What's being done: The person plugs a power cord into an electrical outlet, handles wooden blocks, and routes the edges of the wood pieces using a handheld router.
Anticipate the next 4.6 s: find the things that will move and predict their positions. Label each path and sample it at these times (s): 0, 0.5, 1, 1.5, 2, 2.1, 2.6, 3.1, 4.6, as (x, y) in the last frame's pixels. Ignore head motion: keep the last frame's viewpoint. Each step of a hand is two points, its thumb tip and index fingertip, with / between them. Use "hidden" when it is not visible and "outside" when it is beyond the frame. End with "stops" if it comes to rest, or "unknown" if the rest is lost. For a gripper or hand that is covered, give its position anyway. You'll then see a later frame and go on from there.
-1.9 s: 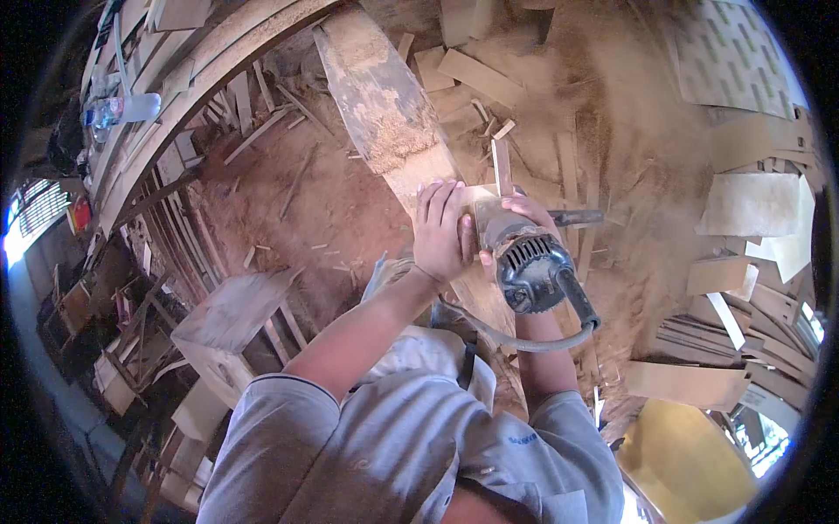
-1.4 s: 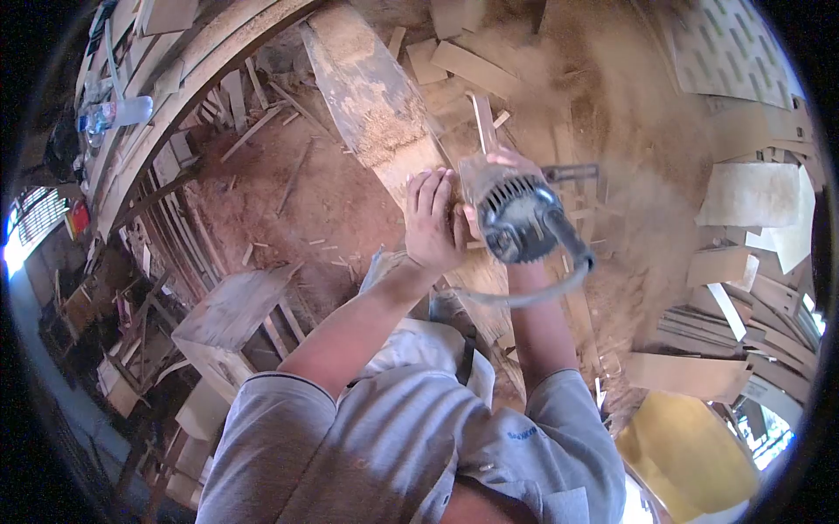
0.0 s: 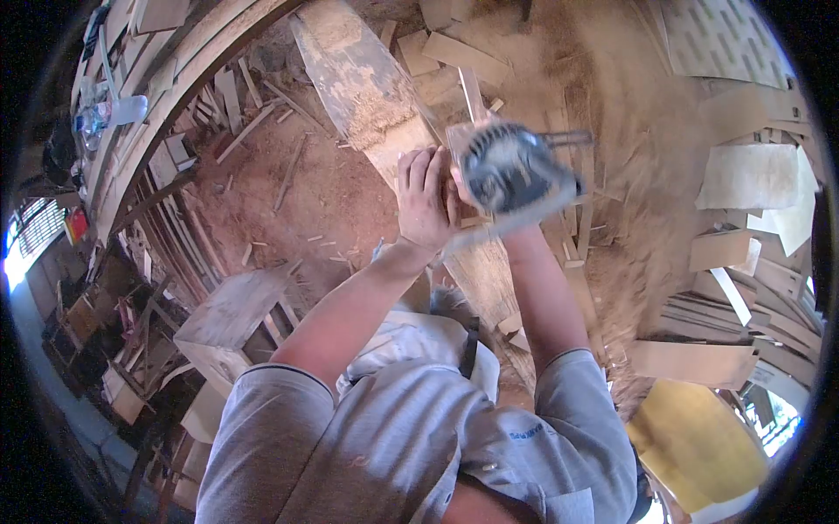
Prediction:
handheld electric router: (501, 168) (528, 261) (514, 214) (548, 149) (599, 275) (594, 278) (599, 282) (584, 307) (521, 222)
pale wooden block: (446, 183) (463, 181) (455, 180) (462, 180) (373, 76) (360, 66) (348, 74) stops
pale wooden block: hidden hidden hidden hidden (427, 196) (427, 196) (427, 196) (427, 196) (454, 187)
left hand: (452, 187)/(441, 149) (451, 185)/(445, 151) (452, 186)/(445, 149) (480, 197)/(443, 148) (389, 94)/(338, 50) (378, 86)/(354, 48) outside/(417, 496) outside (430, 162)/(362, 161)
right hand: (481, 154)/(489, 124) (486, 252)/(514, 209) (463, 205)/(500, 158) (489, 153)/(512, 109) (545, 258)/(583, 233) (540, 259)/(579, 237) (549, 265)/(582, 245) (540, 290)/(562, 265) (483, 229)/(504, 183)

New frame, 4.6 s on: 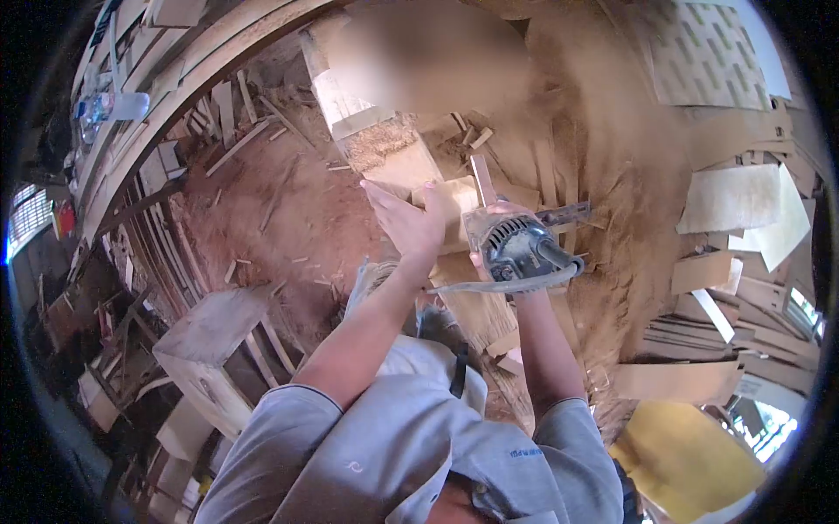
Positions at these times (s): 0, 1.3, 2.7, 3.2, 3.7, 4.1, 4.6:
handheld electric router: (515, 246) (479, 179) (504, 250) (494, 223) (474, 179) (550, 203) (581, 350)
pale wooden block: (450, 212) (439, 210) (442, 198) (439, 198) (437, 207) (453, 206) (447, 223)
left hand: (428, 187)/(361, 183) (424, 188)/(371, 165) (422, 186)/(367, 164) (421, 184)/(367, 165) (421, 189)/(374, 166) (418, 183)/(365, 167) (448, 239)/(454, 187)
right hand: (479, 253)/(500, 209) (450, 163)/(464, 136) (464, 241)/(484, 198) (453, 211)/(473, 169) (453, 160)/(460, 141) (496, 203)/(528, 160) (532, 335)/(566, 315)

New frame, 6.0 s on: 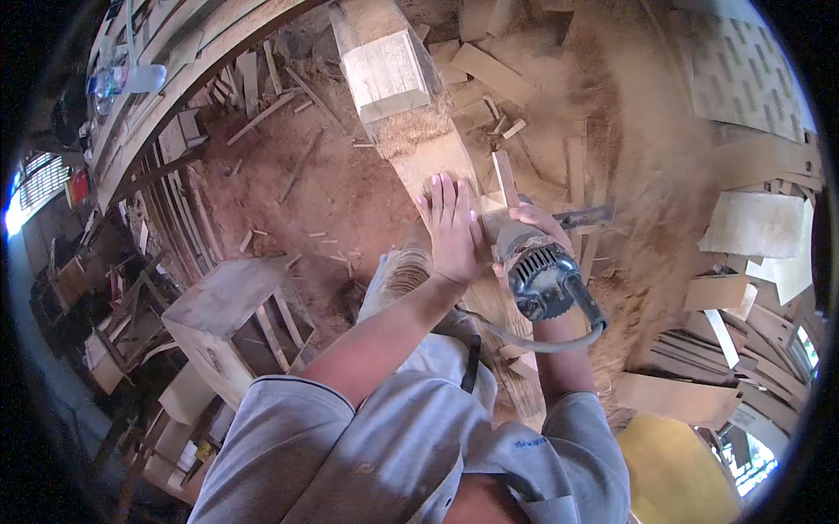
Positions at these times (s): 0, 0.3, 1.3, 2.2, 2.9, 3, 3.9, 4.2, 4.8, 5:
handheld electric router: (537, 270) (535, 262) (535, 304) (527, 244) (543, 304) (538, 303) (537, 169) (621, 294) (592, 404) (590, 400)
pale wooden block: (477, 225) (474, 224) (483, 218) (475, 215) (488, 213) (487, 212) (485, 220) (488, 224) (460, 215) (401, 130)
left hand: (469, 214)/(460, 179) (474, 214)/(463, 177) (475, 213)/(465, 177) (480, 214)/(469, 173) (475, 211)/(468, 174) (474, 212)/(469, 174) (478, 213)/(475, 174) (493, 214)/(472, 173) (480, 268)/(448, 187) (423, 175)/(369, 91)
right hand: (494, 261)/(523, 215) (492, 248)/(522, 203) (514, 274)/(531, 251) (523, 213)/(521, 196) (517, 276)/(533, 249) (506, 282)/(530, 250) (500, 179)/(514, 142) (563, 281)/(601, 251) (558, 392)/(590, 385) (543, 388)/(579, 375)

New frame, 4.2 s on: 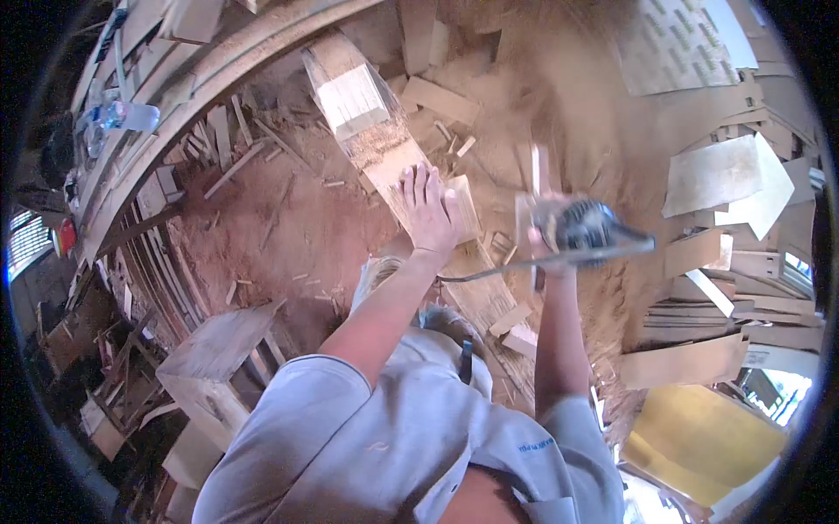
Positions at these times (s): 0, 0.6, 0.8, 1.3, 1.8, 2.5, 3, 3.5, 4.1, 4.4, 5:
handheld electric router: (575, 229) (586, 339) (580, 326) (562, 246) (565, 267) (545, 287) (506, 241) (496, 230) (484, 205) (470, 187) (503, 248)
pale wooden block: (452, 211) (427, 204) (370, 139) (347, 96) stops
pale wooden block: hidden outside outside outside outside (429, 212) (450, 208) (445, 210) (441, 206) (436, 211) (442, 202)
left hand: (454, 197)/(431, 166) (451, 240)/(413, 177) (392, 165)/(344, 109) (303, 8)/outside (315, 13)/outside (425, 194)/(372, 184) (427, 195)/(380, 185) (428, 194)/(387, 177) stops
right hand: (523, 232)/(547, 198) (550, 335)/(578, 320) (533, 326)/(561, 304) (500, 243)/(533, 213) (502, 263)/(529, 234) (501, 303)/(525, 265) (503, 248)/(482, 223) (461, 232)/(476, 191) (448, 207)/(465, 167) (452, 174)/(456, 153) (476, 232)/(484, 205)

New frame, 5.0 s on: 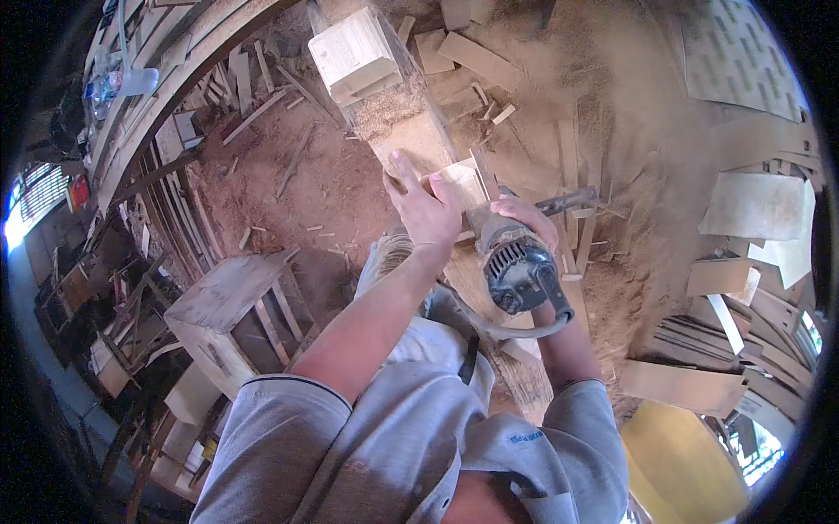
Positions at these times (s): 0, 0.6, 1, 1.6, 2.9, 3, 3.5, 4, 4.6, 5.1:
handheld electric router: (515, 265) (505, 236) (478, 170) (514, 263) (560, 226) (585, 281) (577, 350) (561, 308) (521, 239) (523, 237)
pale wooden block: (458, 189) (454, 186) (455, 204) (458, 186) (460, 202) (467, 209) (446, 200) (461, 211) (470, 204) (470, 201)
left hand: (435, 176)/(392, 155) (433, 175)/(394, 152) (433, 177)/(403, 150) (433, 175)/(393, 152) (435, 176)/(389, 155) (452, 195)/(427, 146) (451, 186)/(413, 161) (448, 192)/(448, 170) (461, 204)/(461, 186) (463, 210)/(461, 180)
right hand: (487, 239)/(502, 209) (478, 208)/(492, 182) (462, 172)/(471, 140) (500, 229)/(501, 210) (545, 209)/(559, 177) (551, 264)/(581, 230) (535, 332)/(571, 315) (556, 307)/(553, 274) (504, 224)/(512, 197) (475, 229)/(506, 181)

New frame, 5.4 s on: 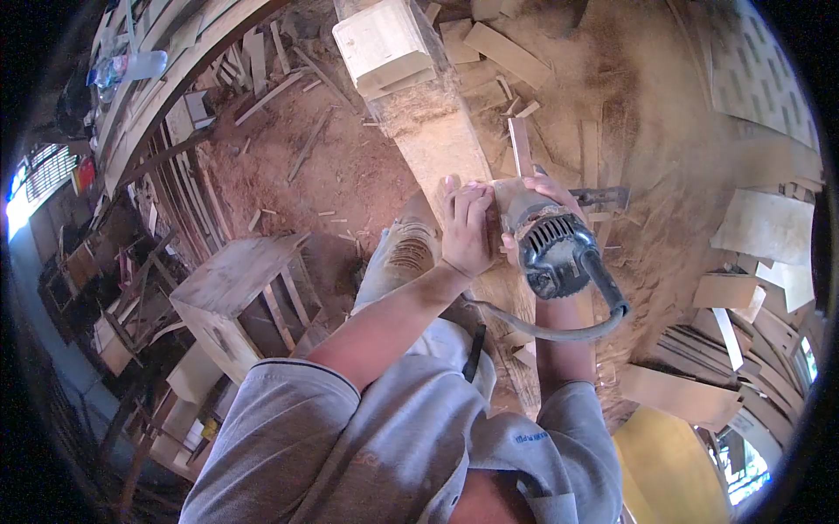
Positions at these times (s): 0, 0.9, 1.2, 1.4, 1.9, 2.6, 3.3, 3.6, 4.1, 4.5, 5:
handheld electric router: (552, 246) (568, 301) (555, 287) (559, 284) (553, 253) (588, 287) (560, 284) (553, 253) (540, 196) (592, 248) (559, 296)
right hand: (503, 230)/(540, 183) (529, 291)/(558, 250) (531, 260)/(551, 233) (538, 249)/(548, 228) (514, 236)/(542, 197) (548, 281)/(571, 231) (541, 239)/(548, 224) (522, 225)/(542, 194) (522, 170)/(527, 143) (546, 229)/(575, 187) (526, 265)/(556, 235)

